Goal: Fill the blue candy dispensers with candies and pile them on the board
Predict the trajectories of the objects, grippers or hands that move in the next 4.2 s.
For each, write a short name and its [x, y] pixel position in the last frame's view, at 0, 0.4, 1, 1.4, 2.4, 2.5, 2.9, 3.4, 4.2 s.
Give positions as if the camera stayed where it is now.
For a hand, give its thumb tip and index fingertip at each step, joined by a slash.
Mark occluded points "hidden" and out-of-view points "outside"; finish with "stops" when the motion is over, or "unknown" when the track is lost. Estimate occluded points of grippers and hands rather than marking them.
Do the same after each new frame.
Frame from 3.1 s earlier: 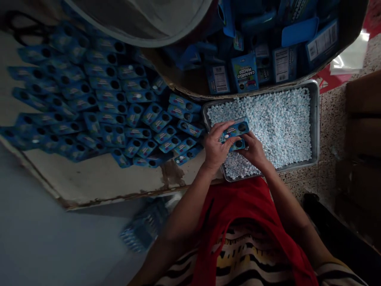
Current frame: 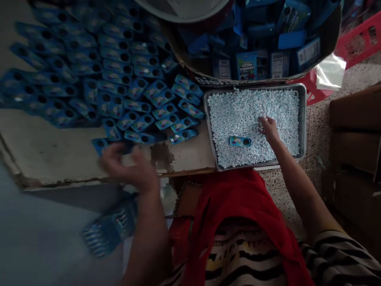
blue candy dispenser: [240, 141] [246, 139] [249, 130] [249, 127] [234, 125] [236, 126] [236, 122] [239, 129] [224, 139]
left hand: [146, 148]/[127, 144] [249, 143]/[249, 135] [249, 132]/[252, 126] [250, 127]/[252, 124] [237, 127]/[238, 119] [239, 128]/[241, 120] [240, 126]/[240, 117] [244, 134]/[243, 123] [229, 143]/[223, 133]
right hand: [259, 116]/[258, 121] [281, 123]/[266, 129] [284, 115]/[271, 122] [280, 117]/[264, 123] [254, 128]/[252, 124] [250, 130]/[246, 124] [254, 129]/[258, 125] [253, 132]/[253, 130] [260, 137]/[261, 134]

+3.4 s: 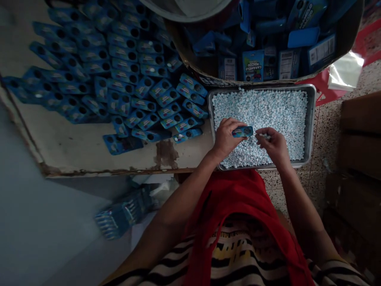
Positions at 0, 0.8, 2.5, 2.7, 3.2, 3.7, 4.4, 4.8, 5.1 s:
blue candy dispenser: [242, 132] [227, 140] [126, 145] stops
blue candy dispenser: hidden hidden [254, 64] [251, 67] [240, 103] [241, 127] [237, 140] [235, 148] [237, 148]
blue candy dispenser: hidden hidden [296, 80] [290, 91] [274, 112] [257, 139] [250, 138] [247, 138] [240, 135]
left hand: [246, 137]/[246, 126] [231, 145]/[226, 135] [252, 73]/[247, 56] [252, 75]/[244, 59] [237, 86]/[236, 91] [242, 126]/[245, 132] [240, 142]/[245, 122] [238, 152]/[240, 136] [244, 152]/[237, 138]
right hand: [256, 137]/[256, 134] [263, 140]/[265, 137] [290, 92]/[297, 88] [287, 100]/[290, 97] [279, 120]/[277, 115] [262, 141]/[262, 129] unknown

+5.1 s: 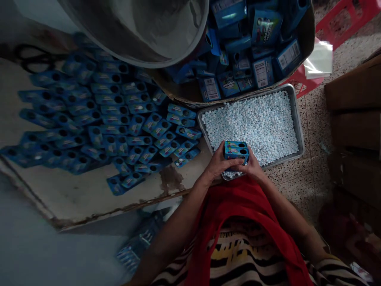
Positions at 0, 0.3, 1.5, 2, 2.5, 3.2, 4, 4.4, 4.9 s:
blue candy dispenser: [236, 157] [228, 160] [215, 150] [196, 134] [201, 140] [240, 142] [242, 138] [241, 137] [224, 135]
blue candy dispenser: [236, 145] [228, 149] [212, 140] [193, 123] [196, 129] [240, 135] [243, 130] [238, 128] [221, 124]
left hand: [242, 160]/[233, 148] [235, 165]/[225, 151] [222, 156]/[209, 140] [211, 138]/[194, 125] [213, 145]/[196, 131] [240, 148]/[236, 135] [253, 142]/[242, 127] [250, 144]/[238, 126] [223, 140]/[219, 123]
right hand: [232, 171]/[239, 147] [231, 166]/[233, 150] [262, 139]/[261, 132] [236, 159]/[231, 153] [229, 151]/[222, 151] [267, 121]/[268, 114] [262, 130]/[251, 129] [276, 139]/[271, 138] [272, 146]/[275, 140]

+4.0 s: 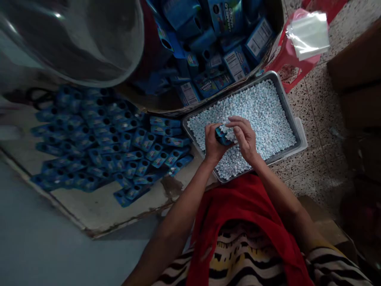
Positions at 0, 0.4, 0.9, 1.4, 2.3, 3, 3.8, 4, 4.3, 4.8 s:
blue candy dispenser: [223, 139] [222, 139] [207, 138] [225, 136] [223, 140] [218, 133] [224, 140] [226, 143] [217, 161] [210, 157]
blue candy dispenser: [224, 130] [219, 129] [204, 128] [226, 125] [222, 130] [218, 124] [221, 130] [222, 131] [213, 152] [208, 148]
left hand: [238, 141]/[223, 127] [235, 144]/[219, 127] [209, 143]/[201, 127] [222, 137]/[226, 122] [229, 141]/[218, 125] [225, 141]/[217, 125] [234, 144]/[220, 126] [234, 148]/[219, 129] [225, 168]/[211, 150] [215, 153]/[206, 145]
right hand: [233, 128]/[225, 128] [262, 134]/[258, 133] [262, 142]/[266, 135] [240, 123]/[241, 122] [253, 119]/[254, 117] [226, 121]/[222, 121] [258, 135]/[258, 136] [259, 134]/[259, 134] [246, 138]/[249, 132] [234, 120]/[238, 123]

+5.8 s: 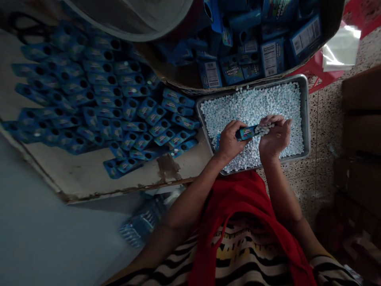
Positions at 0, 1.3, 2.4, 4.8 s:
blue candy dispenser: [248, 132] [230, 126] [245, 132] [153, 168]
left hand: [250, 137]/[247, 131] [235, 132]/[227, 122] [246, 139]/[242, 129] [160, 169]/[151, 173]
right hand: [291, 121]/[262, 114] [255, 131]/[255, 127] [265, 135]/[269, 130] [232, 144]/[233, 133]

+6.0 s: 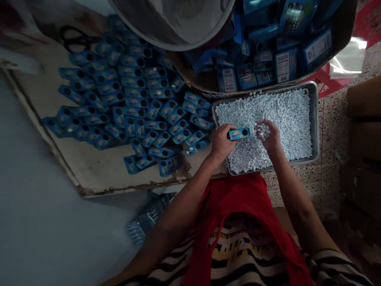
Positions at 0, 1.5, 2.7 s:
right hand: [264, 117]/[257, 124] [283, 127]/[259, 129] [265, 118]/[260, 133]

